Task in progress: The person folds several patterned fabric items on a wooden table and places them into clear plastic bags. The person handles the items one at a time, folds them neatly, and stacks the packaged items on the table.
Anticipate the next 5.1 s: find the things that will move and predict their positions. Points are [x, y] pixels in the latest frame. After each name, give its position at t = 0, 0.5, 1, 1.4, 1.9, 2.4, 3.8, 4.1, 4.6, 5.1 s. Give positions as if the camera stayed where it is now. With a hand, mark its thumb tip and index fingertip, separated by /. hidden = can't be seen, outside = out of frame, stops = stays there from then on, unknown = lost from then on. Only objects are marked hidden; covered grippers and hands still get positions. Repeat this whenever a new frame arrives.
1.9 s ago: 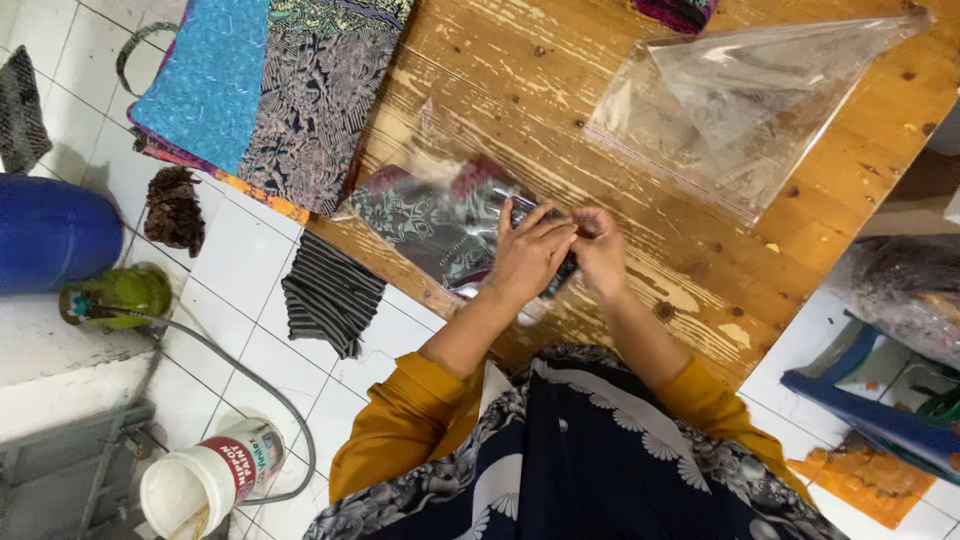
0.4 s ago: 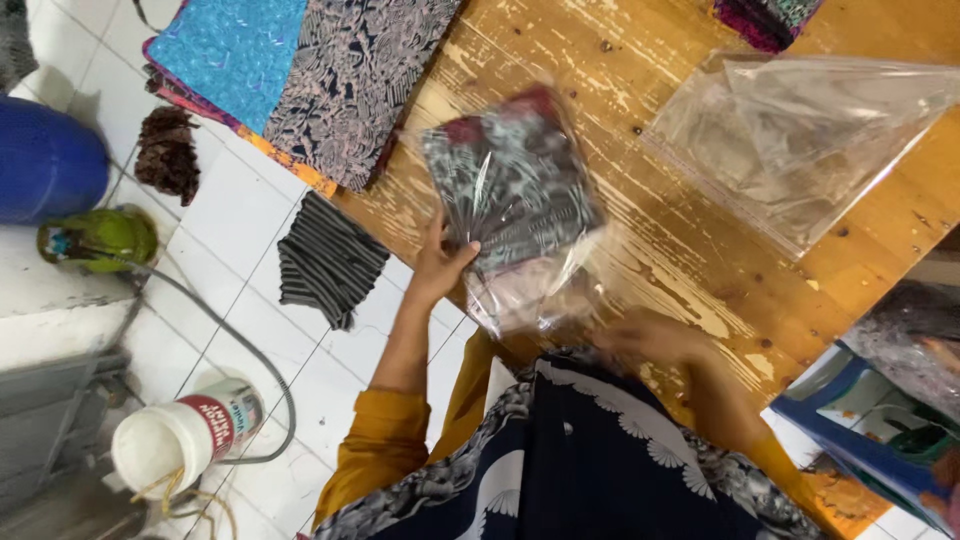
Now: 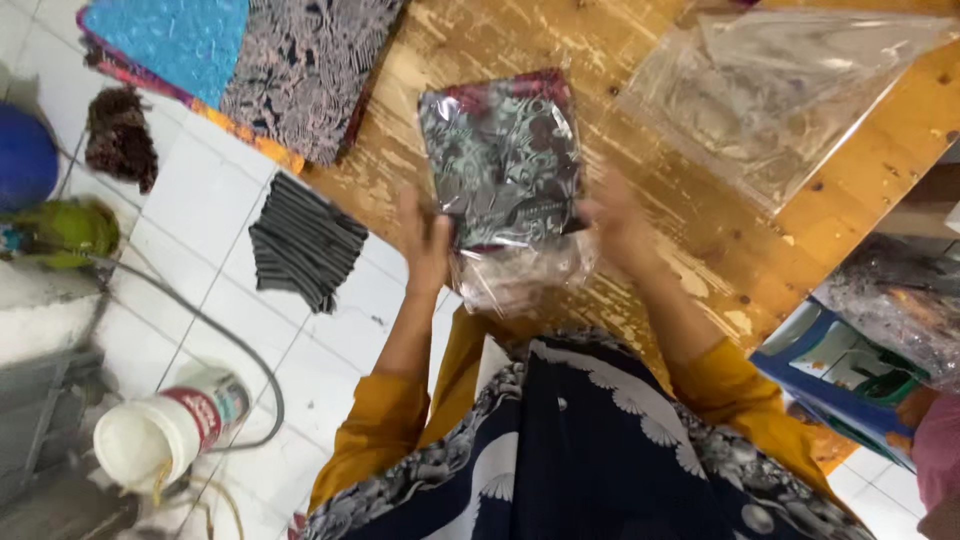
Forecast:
dark floral folded fabric in clear plastic bag: [501, 165] [503, 164] [507, 148] [529, 180] [543, 178] [541, 174] [508, 220] [529, 229] [543, 179] [550, 170]
left hand: [449, 222]/[415, 192] [444, 251]/[449, 249] [448, 223]/[452, 229] [410, 210]/[435, 183] [474, 211]/[444, 166] [459, 186]/[443, 162] [659, 178]/[647, 186] [614, 311]/[612, 258] [531, 275]/[556, 242] [505, 302]/[485, 281]
right hand: [575, 207]/[576, 175] [595, 228]/[596, 222] [607, 193]/[602, 177] [644, 162]/[635, 142] [635, 136]/[653, 109] [642, 121]/[643, 119] [579, 326]/[573, 328] [621, 362]/[608, 346] [571, 208]/[586, 161] [585, 283]/[577, 265]

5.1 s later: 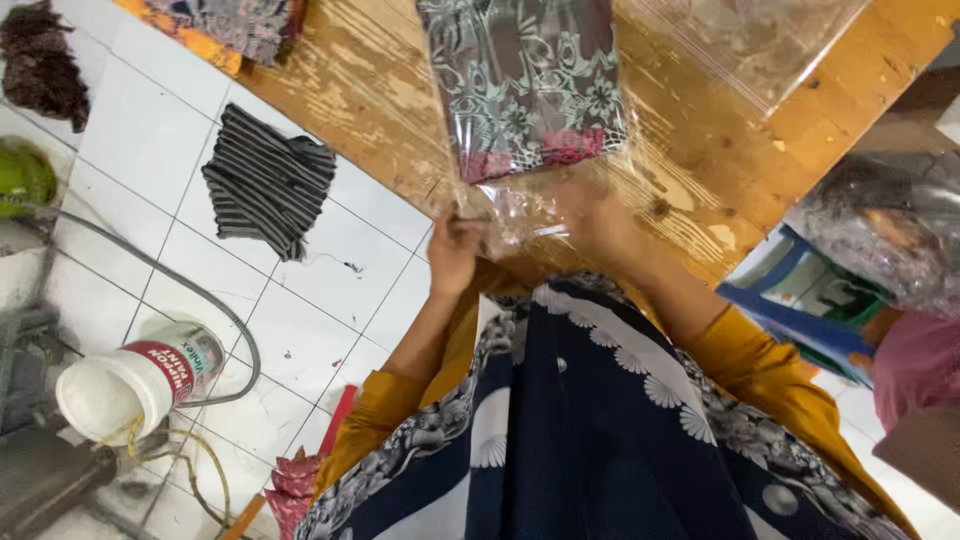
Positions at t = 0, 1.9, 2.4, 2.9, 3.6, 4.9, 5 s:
dark floral folded fabric in clear plastic bag: [525, 83] [523, 88] [527, 87] [510, 81] [502, 84] [519, 112] [518, 113]
left hand: [479, 234]/[456, 213] [462, 227]/[474, 229] [461, 233]/[469, 231] [478, 241]/[480, 233] [477, 269]/[486, 260] [466, 260]/[471, 250] [465, 262]/[469, 253]
right hand: [565, 206]/[556, 187] [479, 258]/[472, 254] [593, 242]/[606, 250] unknown

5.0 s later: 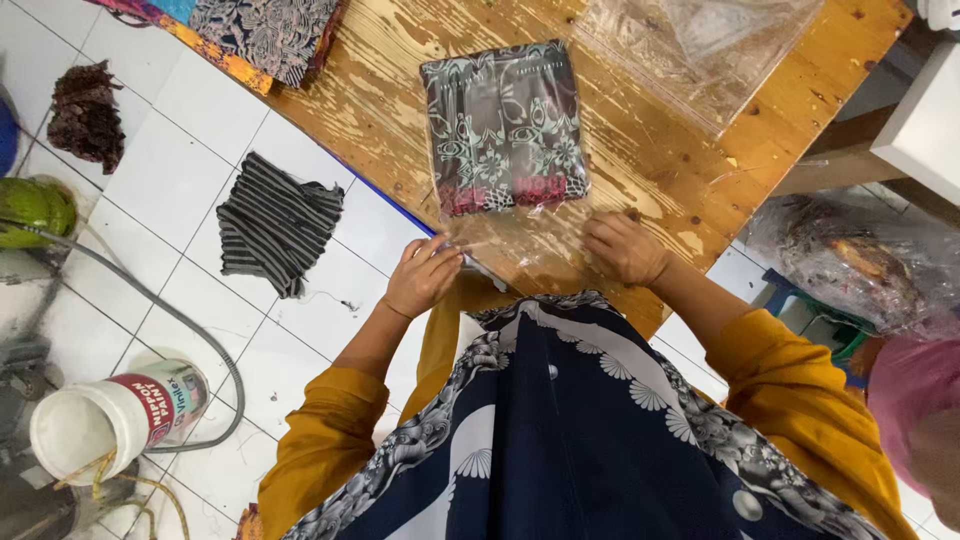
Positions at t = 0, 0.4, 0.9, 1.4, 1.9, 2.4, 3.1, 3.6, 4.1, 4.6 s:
dark floral folded fabric in clear plastic bag: [504, 129] [501, 140] [503, 161] [507, 179] [507, 183] [512, 168] [517, 60] outside outside outside
left hand: [455, 266]/[458, 257] [446, 242]/[451, 240] [440, 217]/[441, 224] [433, 241]/[435, 240] [482, 233]/[463, 198] [440, 207]/[433, 187] [448, 78]/[459, 69] [400, 28]/[426, 13] [404, 64]/[417, 57] outside
right hand: [592, 255]/[584, 234] [590, 213]/[584, 216] [574, 193]/[590, 198] [588, 198]/[592, 200] [580, 218]/[586, 164] [547, 246]/[532, 203] [620, 84]/[618, 67] outside outside outside

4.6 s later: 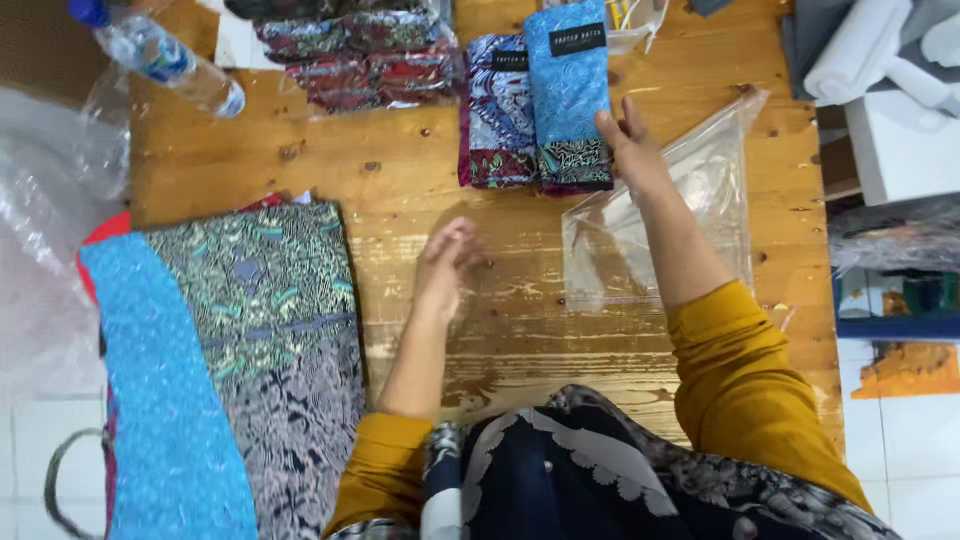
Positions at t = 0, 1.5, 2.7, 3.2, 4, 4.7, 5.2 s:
blue, green and grey patchwork tote bag: [225, 375] [263, 395] [244, 372] [255, 359] [248, 361] [251, 367] [248, 384]
left hand: [459, 237]/[466, 225] [364, 497]/[336, 472] [247, 502]/[249, 487] [243, 501]/[250, 493] [242, 507]/[262, 477] [262, 504]/[271, 484] [350, 498]/[333, 483]
right hand: [600, 119]/[623, 105] [329, 342]/[338, 333] [371, 321]/[360, 291] [347, 302]/[362, 267] [355, 288]/[360, 243] [357, 291]/[359, 250] [342, 305]/[343, 274]

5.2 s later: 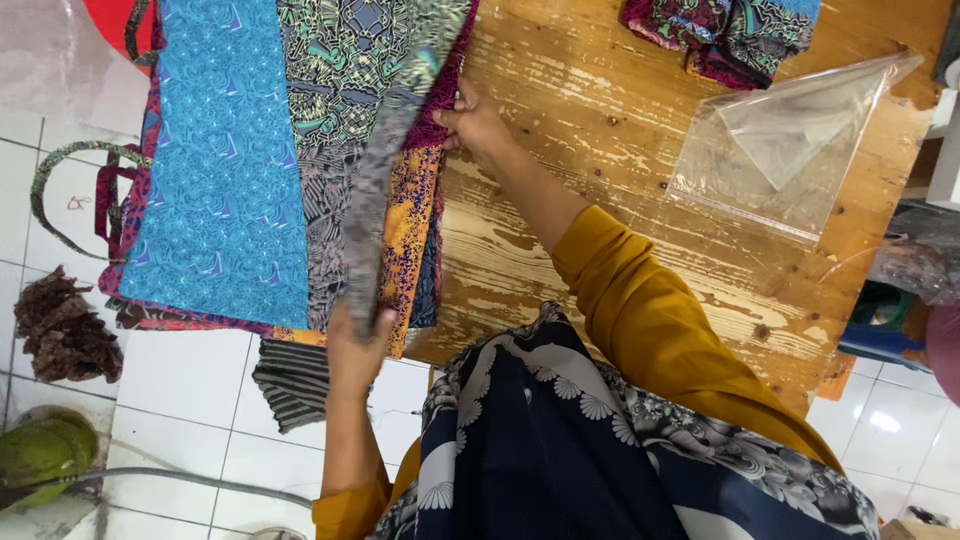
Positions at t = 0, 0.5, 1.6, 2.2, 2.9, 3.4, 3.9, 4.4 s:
blue, green and grey patchwork tote bag: [293, 162] [286, 185] [299, 175] [434, 177] [503, 205] [516, 233] [548, 245] [579, 232]
left hand: [384, 312]/[367, 294] [317, 321]/[329, 319] [273, 282]/[284, 268] [295, 295]/[297, 292] [491, 379]/[498, 367] [501, 401]/[506, 391] [472, 323]/[452, 307] [454, 299]/[428, 282]
right hand: [432, 115]/[438, 83] [364, 85]/[356, 54] [416, 141]/[413, 102] [574, 225]/[571, 202] [708, 232]/[726, 197] [629, 261]/[653, 253] [659, 249]/[666, 255] [821, 235]/[823, 229]

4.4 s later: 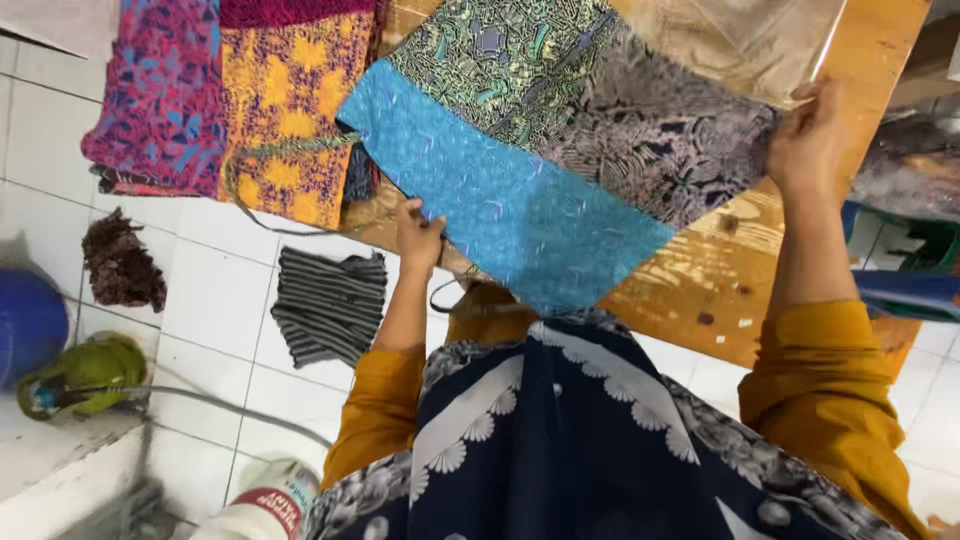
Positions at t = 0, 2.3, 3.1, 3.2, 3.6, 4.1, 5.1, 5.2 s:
blue, green and grey patchwork tote bag: [547, 150] [611, 161] [594, 187] [591, 183] [588, 193] [607, 173] [594, 174] [594, 175]
left hand: [444, 232]/[420, 215] [445, 191]/[446, 151] [474, 233]/[476, 213] [470, 228]/[472, 209] [454, 251]/[454, 224] [497, 116]/[506, 87] [455, 280]/[460, 241] [439, 296]/[453, 259]
right hand: [793, 127]/[792, 118] [772, 336]/[807, 289] [737, 211]/[774, 177] [735, 155]/[768, 118] [729, 132]/[753, 100] [720, 133]/[740, 97] [689, 322]/[703, 280] [692, 337]/[704, 298]

